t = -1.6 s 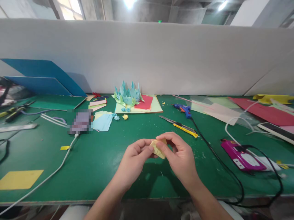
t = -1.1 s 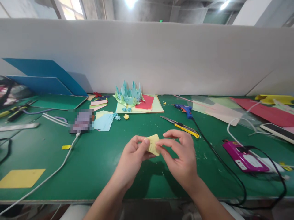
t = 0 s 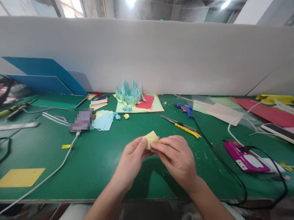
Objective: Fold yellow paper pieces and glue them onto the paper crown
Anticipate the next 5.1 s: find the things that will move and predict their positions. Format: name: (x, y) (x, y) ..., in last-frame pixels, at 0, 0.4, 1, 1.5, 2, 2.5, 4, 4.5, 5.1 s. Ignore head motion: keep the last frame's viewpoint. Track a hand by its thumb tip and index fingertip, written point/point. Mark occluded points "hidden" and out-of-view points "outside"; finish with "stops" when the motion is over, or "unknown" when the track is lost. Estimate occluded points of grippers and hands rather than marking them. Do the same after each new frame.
left hand: (153, 137)/(158, 141) (155, 138)/(159, 141) (154, 138)/(157, 140) (154, 138)/(157, 142) (161, 139)/(163, 143) (161, 140)/(162, 141) (154, 139)/(151, 138) (152, 136)/(147, 136) (152, 136)/(146, 138)
right hand: (155, 147)/(151, 147) (156, 145)/(154, 148) (153, 148)/(150, 147) (154, 149)/(149, 147) (158, 142)/(157, 147) (158, 141)/(161, 139) (161, 143)/(150, 138) (162, 145)/(153, 143) (159, 145)/(152, 140)

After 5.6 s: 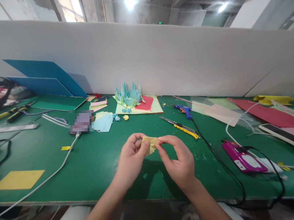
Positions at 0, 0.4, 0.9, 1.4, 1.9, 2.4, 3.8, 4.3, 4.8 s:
folded yellow origami paper: (150, 145) (152, 146) (152, 147) (150, 148) (148, 145) (154, 147) (156, 139) (160, 142) (161, 143)
left hand: (155, 139)/(147, 140) (160, 144)/(152, 140) (163, 148)/(152, 143) (161, 143)/(149, 143) (155, 140)/(144, 138) (157, 142)/(151, 139) (154, 146)/(154, 143) (156, 146)/(156, 148) (157, 146)/(151, 141)
right hand: (160, 145)/(157, 143) (163, 143)/(163, 137) (163, 144)/(162, 138) (161, 143)/(162, 137) (162, 146)/(161, 138) (157, 142)/(159, 138) (159, 143)/(154, 142) (160, 142)/(158, 144) (160, 144)/(160, 146)

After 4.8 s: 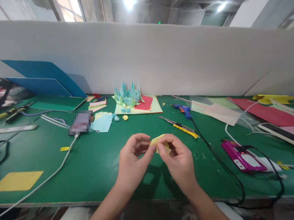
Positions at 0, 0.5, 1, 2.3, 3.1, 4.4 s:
folded yellow origami paper: (160, 143) (161, 143) (158, 143) (150, 141) (153, 140) (152, 142)
left hand: (156, 146)/(149, 141) (158, 148)/(150, 142) (157, 147)/(147, 141) (155, 139)/(156, 146) (160, 142)/(160, 147) (155, 145)/(152, 148)
right hand: (159, 144)/(158, 147) (160, 143)/(163, 141) (160, 140)/(163, 133) (156, 145)/(151, 146) (158, 144)/(157, 147) (156, 143)/(159, 147)

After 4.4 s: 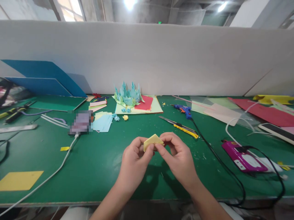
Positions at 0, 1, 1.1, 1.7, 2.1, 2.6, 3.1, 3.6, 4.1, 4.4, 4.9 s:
left hand: (155, 145)/(153, 148) (150, 143)/(145, 140) (150, 143)/(146, 141) (150, 144)/(145, 148) (150, 143)/(143, 139) (150, 145)/(149, 147) (152, 146)/(149, 145) (160, 144)/(153, 146) (150, 142)/(151, 143) (148, 142)/(151, 144) (155, 143)/(152, 145)
right hand: (157, 144)/(160, 147) (157, 146)/(160, 151) (157, 147)/(160, 152) (157, 148)/(161, 151) (157, 148)/(161, 153) (157, 147)/(160, 151) (155, 152)/(155, 149) (153, 152)/(157, 147) (162, 144)/(156, 145) (159, 145)/(155, 146) (159, 145)/(159, 144)

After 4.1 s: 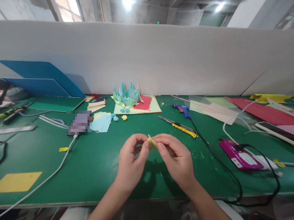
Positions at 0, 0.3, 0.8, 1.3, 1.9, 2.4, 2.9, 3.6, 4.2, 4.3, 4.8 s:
folded yellow origami paper: (151, 143) (151, 142) (152, 142) (151, 146) (147, 150) (149, 144) (150, 146) (149, 142) (146, 141) stops
left hand: (147, 142)/(149, 143) (145, 142)/(148, 143) (152, 142)/(149, 144) (152, 142)/(149, 141) (147, 138)/(147, 143) (155, 146)/(151, 144) (155, 148)/(150, 146) (148, 141)/(150, 143) (147, 141)/(146, 138) (147, 142)/(146, 140) (149, 145)/(150, 143)
right hand: (159, 144)/(154, 145) (157, 145)/(153, 146) (156, 144)/(157, 143) (153, 145)/(156, 148) (151, 148)/(156, 152) (154, 144)/(158, 148) (153, 144)/(154, 150) (155, 144)/(152, 146) (153, 149)/(147, 147) (152, 150)/(147, 148) (152, 148)/(152, 149)

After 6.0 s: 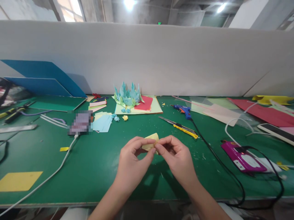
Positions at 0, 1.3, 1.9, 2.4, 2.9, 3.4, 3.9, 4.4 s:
left hand: (155, 148)/(158, 144) (155, 148)/(151, 140) (157, 146)/(150, 143) (156, 149)/(142, 135) (154, 147)/(144, 137) (155, 145)/(147, 139) (157, 145)/(148, 142) (155, 146)/(156, 143)
right hand: (155, 144)/(158, 147) (159, 143)/(157, 141) (157, 144)/(167, 147) (155, 145)/(155, 135) (156, 143)/(157, 139) (157, 145)/(158, 148) stops

